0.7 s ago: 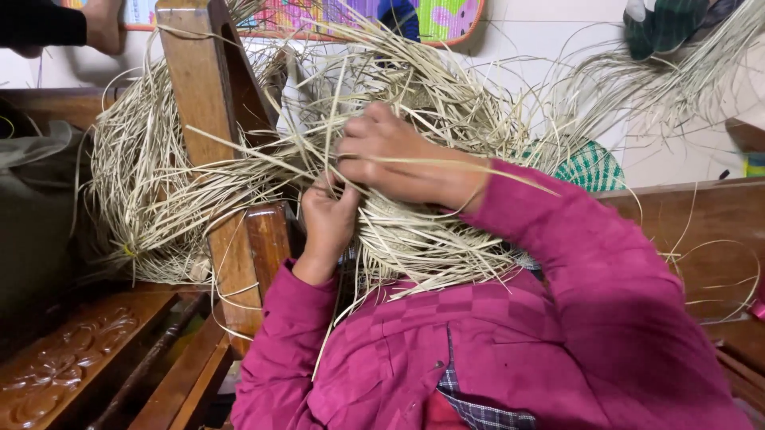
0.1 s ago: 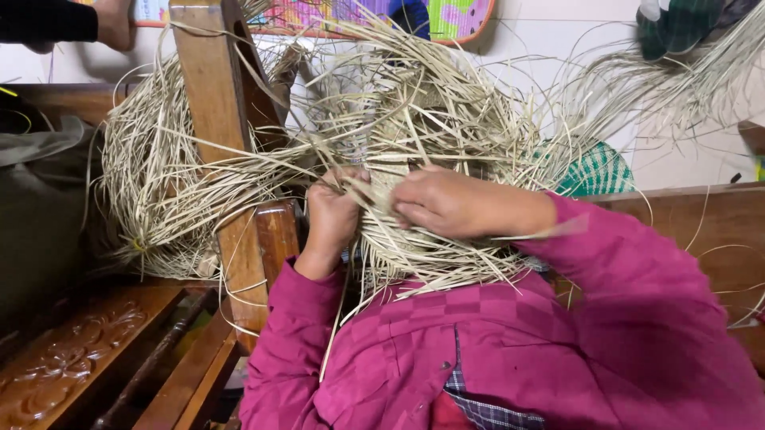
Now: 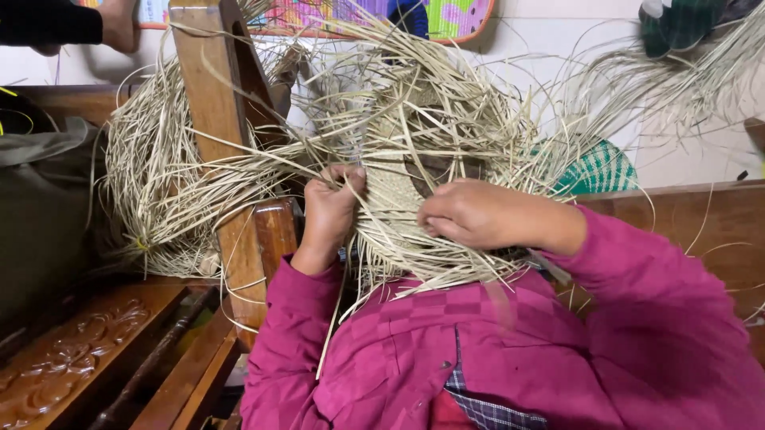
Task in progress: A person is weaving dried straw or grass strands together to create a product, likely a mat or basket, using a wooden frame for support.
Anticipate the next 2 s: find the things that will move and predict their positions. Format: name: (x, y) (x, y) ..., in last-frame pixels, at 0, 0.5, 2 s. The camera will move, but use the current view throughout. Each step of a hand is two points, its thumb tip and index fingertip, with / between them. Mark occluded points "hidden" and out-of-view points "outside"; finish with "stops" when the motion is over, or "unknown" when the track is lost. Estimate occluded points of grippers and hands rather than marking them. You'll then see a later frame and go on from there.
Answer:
partly woven straw hat with loose strands: (418, 165) (439, 171) (417, 173)
left hand: (369, 169)/(366, 175) (330, 146)/(318, 135) (353, 192)/(358, 192)
right hand: (423, 219)/(423, 228) (444, 240)/(445, 241) (371, 188)/(386, 179)

